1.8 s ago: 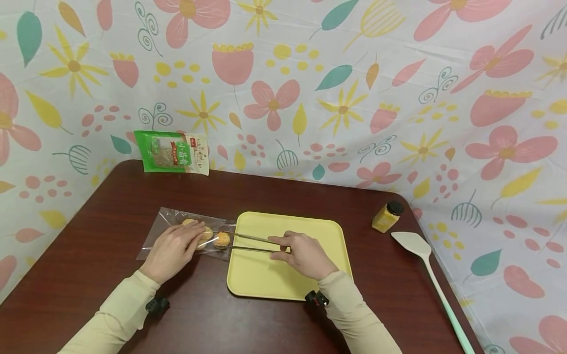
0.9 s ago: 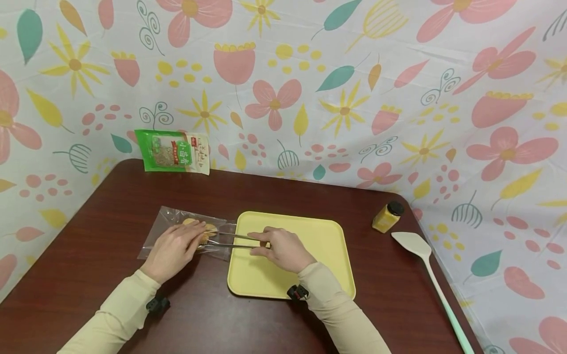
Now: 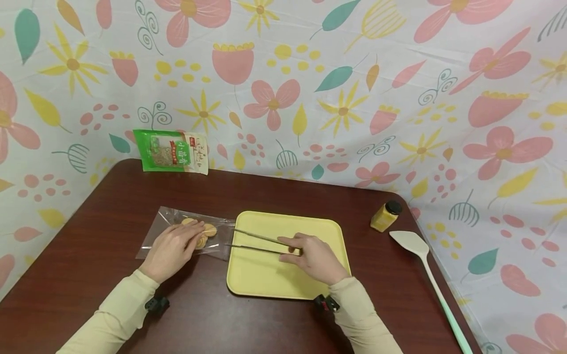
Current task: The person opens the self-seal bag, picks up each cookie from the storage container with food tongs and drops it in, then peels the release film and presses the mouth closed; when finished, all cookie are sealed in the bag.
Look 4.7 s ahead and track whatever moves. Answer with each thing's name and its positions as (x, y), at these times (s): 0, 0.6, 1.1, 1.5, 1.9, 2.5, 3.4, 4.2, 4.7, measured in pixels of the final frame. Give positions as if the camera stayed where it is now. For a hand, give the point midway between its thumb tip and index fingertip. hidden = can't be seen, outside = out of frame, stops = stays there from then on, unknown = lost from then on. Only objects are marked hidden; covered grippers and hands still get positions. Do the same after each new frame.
clear self-seal bag: (188, 231) (190, 232) (195, 234) (196, 233) (197, 232) (197, 234) (202, 229) (201, 223) (206, 225)
metal food tongs: (256, 243) (358, 246) (383, 260) (381, 262) (380, 261) (385, 279) stops
left hand: (211, 233) (212, 229) (206, 226) (201, 223) (200, 220) (197, 218) (199, 212) (181, 219) (205, 216)
right hand: (288, 248) (376, 260) (402, 276) (401, 278) (397, 274) (357, 247) (241, 224) (220, 200) (221, 203)

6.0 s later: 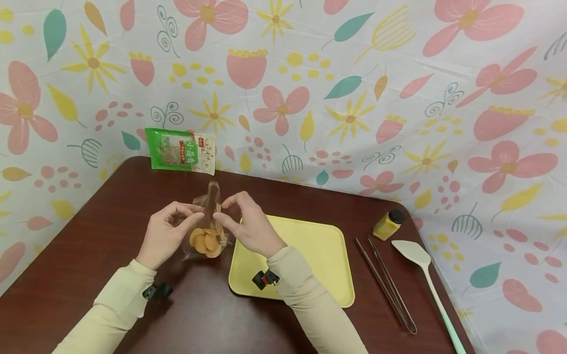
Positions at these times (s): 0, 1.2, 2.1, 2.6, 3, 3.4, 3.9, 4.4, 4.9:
clear self-seal bag: (206, 228) (207, 227) (207, 226) (206, 227) (204, 226) (201, 227) (201, 227) (198, 230) (192, 235)
left hand: (208, 218) (189, 214) (189, 216) (187, 215) (187, 215) (186, 213) (191, 212) (194, 212) (199, 214)
right hand: (230, 210) (253, 202) (250, 199) (249, 200) (249, 199) (249, 200) (250, 202) (250, 199) (212, 211)

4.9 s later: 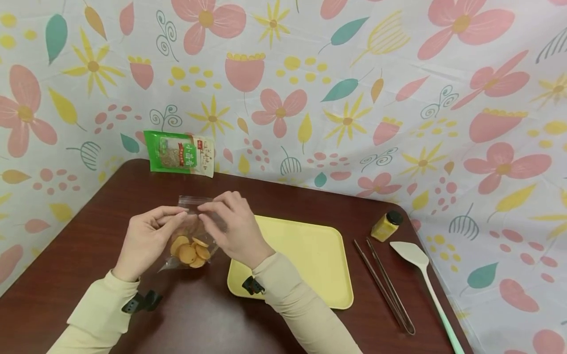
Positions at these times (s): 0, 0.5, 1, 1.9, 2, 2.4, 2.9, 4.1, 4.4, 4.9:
clear self-seal bag: (190, 236) (193, 245) (195, 245) (197, 246) (197, 246) (198, 245) (200, 245) (202, 241) stops
thin release film strip: (195, 201) hidden hidden hidden hidden hidden hidden (221, 207) (229, 205) (240, 202)
left hand: (198, 215) (203, 219) (208, 221) stops
right hand: (210, 212) (198, 211) (202, 212) (206, 213) (207, 212) (212, 210) (217, 208) (237, 200) (248, 197) (265, 191)

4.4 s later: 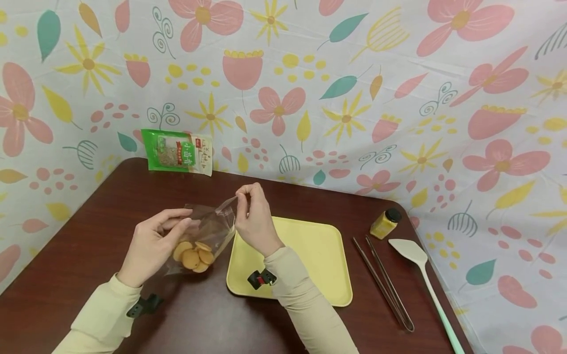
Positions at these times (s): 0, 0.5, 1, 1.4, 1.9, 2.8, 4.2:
thin release film strip: (227, 204) (238, 200) (247, 198) (253, 198) (259, 199) (272, 199) (232, 226)
left hand: (202, 218) (196, 218) (194, 217) (192, 217) (190, 217) (190, 216) (185, 214)
right hand: (247, 195) (263, 190) (275, 188) (285, 186) (299, 185) (312, 185) (250, 220)

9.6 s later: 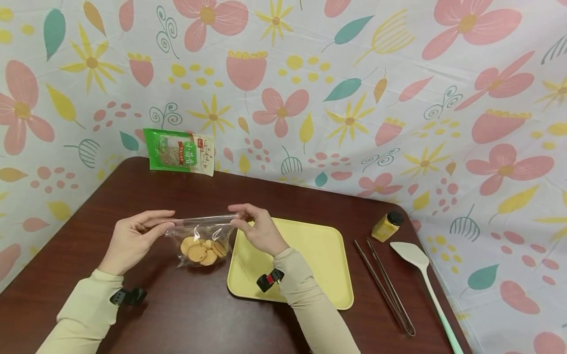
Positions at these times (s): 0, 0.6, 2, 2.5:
clear self-seal bag: (200, 241) (198, 238) (194, 238) (191, 231)
left hand: (183, 220) (174, 221) (163, 219) (194, 243)
right hand: (238, 216) (237, 222) (220, 219) (222, 209)

